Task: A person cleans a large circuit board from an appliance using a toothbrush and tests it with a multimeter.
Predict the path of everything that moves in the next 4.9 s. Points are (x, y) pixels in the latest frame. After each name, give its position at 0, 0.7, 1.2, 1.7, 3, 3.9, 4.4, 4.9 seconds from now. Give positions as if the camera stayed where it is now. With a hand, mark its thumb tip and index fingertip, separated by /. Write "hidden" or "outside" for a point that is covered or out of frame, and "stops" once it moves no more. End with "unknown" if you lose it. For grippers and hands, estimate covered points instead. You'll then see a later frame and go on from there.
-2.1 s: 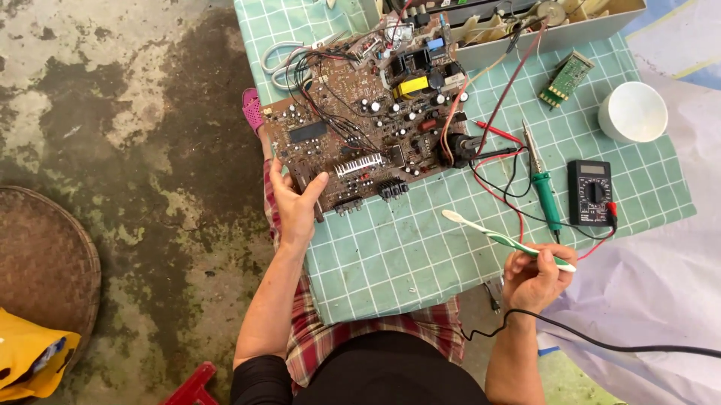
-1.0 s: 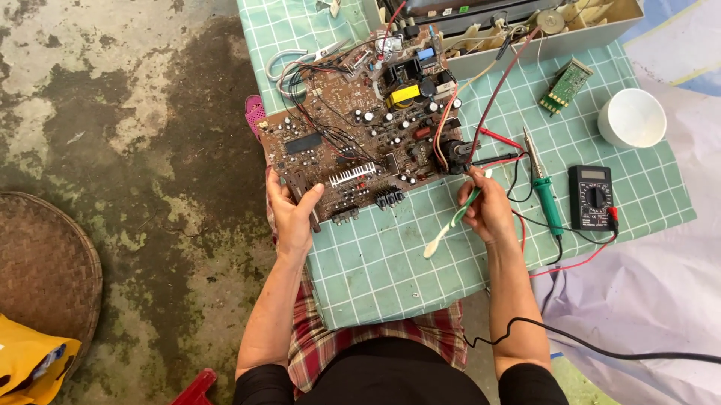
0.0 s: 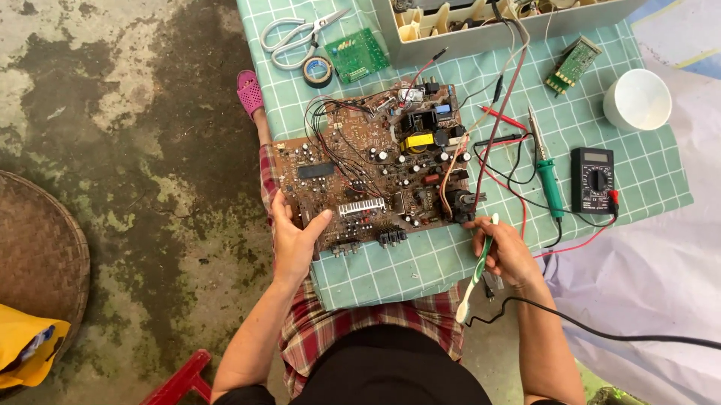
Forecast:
green and white toothbrush: (480, 269) (481, 261) (482, 244) (440, 242) (467, 264) (491, 225) (508, 220) (519, 262)
left hand: (331, 216)/(278, 190) (324, 203)/(281, 191) (307, 208)/(274, 188) (318, 235)/(288, 207) (308, 235)/(294, 206) (306, 235)/(295, 209) stops
right hand: (484, 220)/(468, 225) (483, 213)/(472, 227) (510, 249)/(511, 250) (442, 253)/(452, 260) (475, 276)/(478, 290) (498, 235)/(496, 241) (519, 229)/(517, 234) (535, 269)/(528, 275)

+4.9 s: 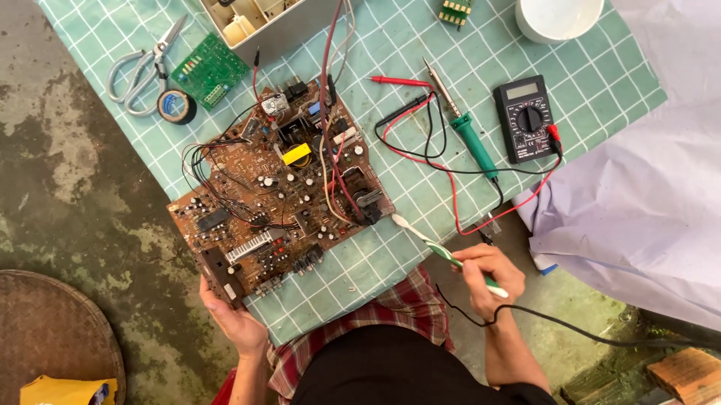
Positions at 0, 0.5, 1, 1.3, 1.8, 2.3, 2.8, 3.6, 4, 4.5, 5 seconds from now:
green and white toothbrush: (449, 255) (434, 247) (392, 261) (371, 252) (382, 247) (395, 254) (421, 249) (392, 264) (405, 273) (402, 278) (383, 259)
right hand: (467, 260)/(463, 268) (452, 256)/(448, 263) (409, 267)/(411, 274) (385, 260)/(385, 263) (399, 253)/(398, 254) (410, 256)/(410, 255) (441, 254)/(440, 256) (408, 279)/(404, 280) (419, 280)/(417, 296) (418, 289)/(414, 296) (399, 270)/(391, 275)

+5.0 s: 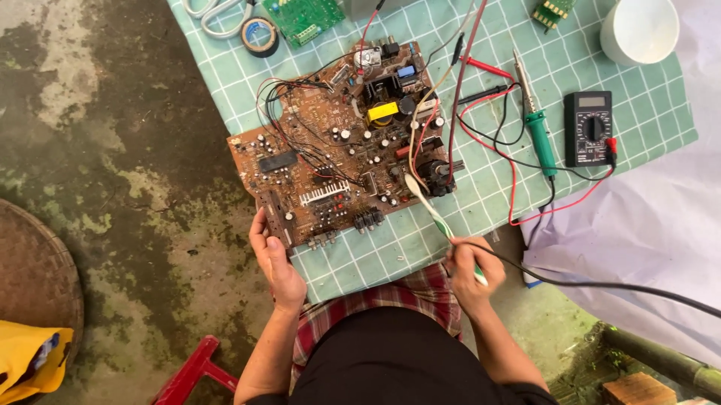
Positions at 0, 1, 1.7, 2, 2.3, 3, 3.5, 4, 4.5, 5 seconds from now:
green and white toothbrush: (445, 228) (446, 248) (416, 218) (460, 248) (521, 261) (430, 255) (418, 214) (419, 211) (418, 220) (449, 215)
left hand: (272, 237)/(261, 206) (269, 233)/(259, 203) (271, 235)/(260, 204) (271, 237)/(260, 206) (273, 239)/(263, 208) (270, 242)/(261, 213) (274, 239)/(263, 209) (276, 239)/(264, 209) (273, 239)/(253, 208) (242, 174)/(241, 161)
right hand: (461, 240)/(450, 245) (451, 265)/(446, 266) (422, 232)/(414, 232) (470, 257)/(461, 260) (549, 274)/(529, 277) (444, 272)/(433, 265) (436, 206)/(427, 214) (438, 198)/(438, 206) (429, 226)/(431, 221) (484, 219)/(477, 212)

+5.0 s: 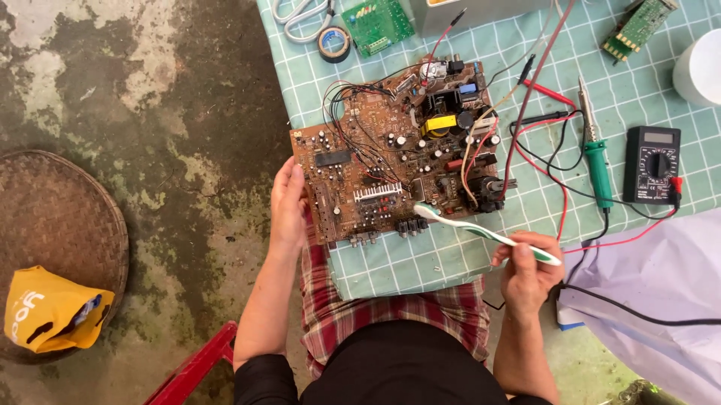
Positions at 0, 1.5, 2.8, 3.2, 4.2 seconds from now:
large brown circuit board: (399, 153) (395, 139) (411, 135) (408, 133) (412, 139)
green and white toothbrush: (487, 234) (521, 212) (462, 213) (484, 246) (559, 216)
left hand: (297, 168)/(294, 158) (274, 161)/(291, 164) (295, 163)/(293, 143) (295, 157)/(295, 142) (310, 161)/(310, 150)
right hand: (523, 242)/(515, 235) (582, 237)/(562, 223) (464, 238)/(470, 241) (501, 269)/(497, 283) (480, 148)/(458, 129)

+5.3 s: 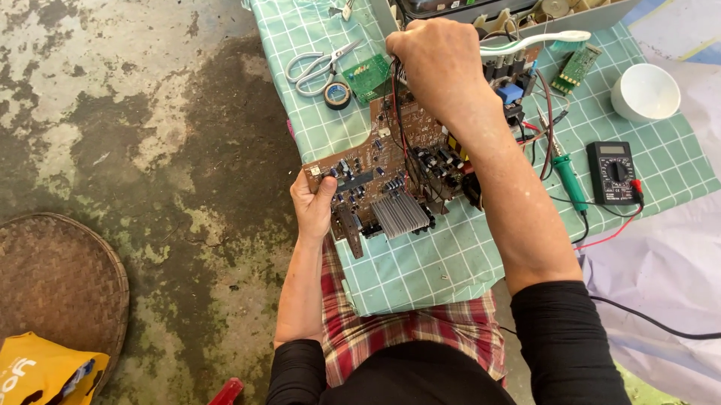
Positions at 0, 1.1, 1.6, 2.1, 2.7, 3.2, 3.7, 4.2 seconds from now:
large brown circuit board: (415, 152) (387, 151) (389, 147) (405, 149) (404, 148) (393, 154) stops
green and white toothbrush: (513, 46) (472, 218) (466, 217) (462, 232) (457, 227) (463, 223) (484, 227) (476, 232)
left hand: (331, 178)/(330, 160) (276, 189)/(284, 176) (280, 180)/(285, 168) (310, 175)/(304, 161) (308, 175)/(301, 161) (293, 183)/(285, 168) stops
right hand: (424, 51)/(400, 55) (478, 244)/(483, 236) (471, 236)/(469, 220) (469, 260)/(463, 242) (465, 251)/(462, 235) (472, 244)/(468, 230) (495, 247)/(490, 234) (483, 255)/(480, 240)

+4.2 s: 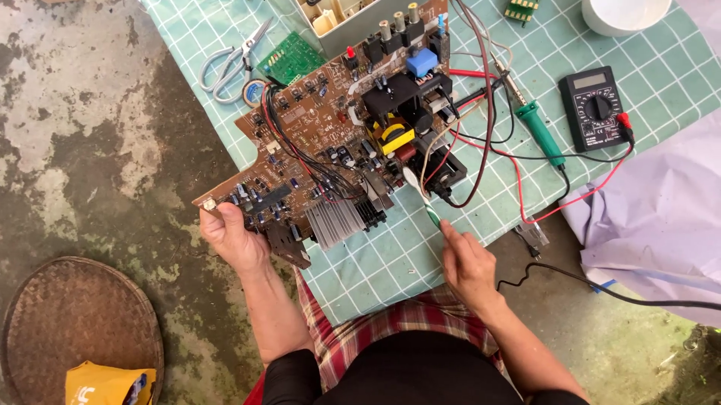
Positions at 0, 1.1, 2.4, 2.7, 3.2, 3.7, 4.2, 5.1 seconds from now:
large brown circuit board: (335, 144) (334, 144) (344, 152) (344, 158) (358, 147) (363, 147) (363, 146) (341, 162)
green and white toothbrush: (435, 218) (436, 224) (378, 248) (355, 220) (345, 229) (339, 233) (339, 243) (337, 258)
left hand: (227, 210)/(218, 195) (225, 208)/(218, 194) (226, 210)/(240, 202) (227, 215)/(244, 222) (245, 209)/(254, 191) (251, 210)/(258, 191) (254, 211)/(259, 190) (233, 224)/(250, 211)
right hand: (446, 242)/(440, 227) (451, 246)/(440, 231) (400, 262)/(387, 251) (372, 241)/(358, 229) (369, 256)/(349, 243) (365, 258)/(345, 248) (365, 261)/(344, 256) (360, 275)/(342, 271)

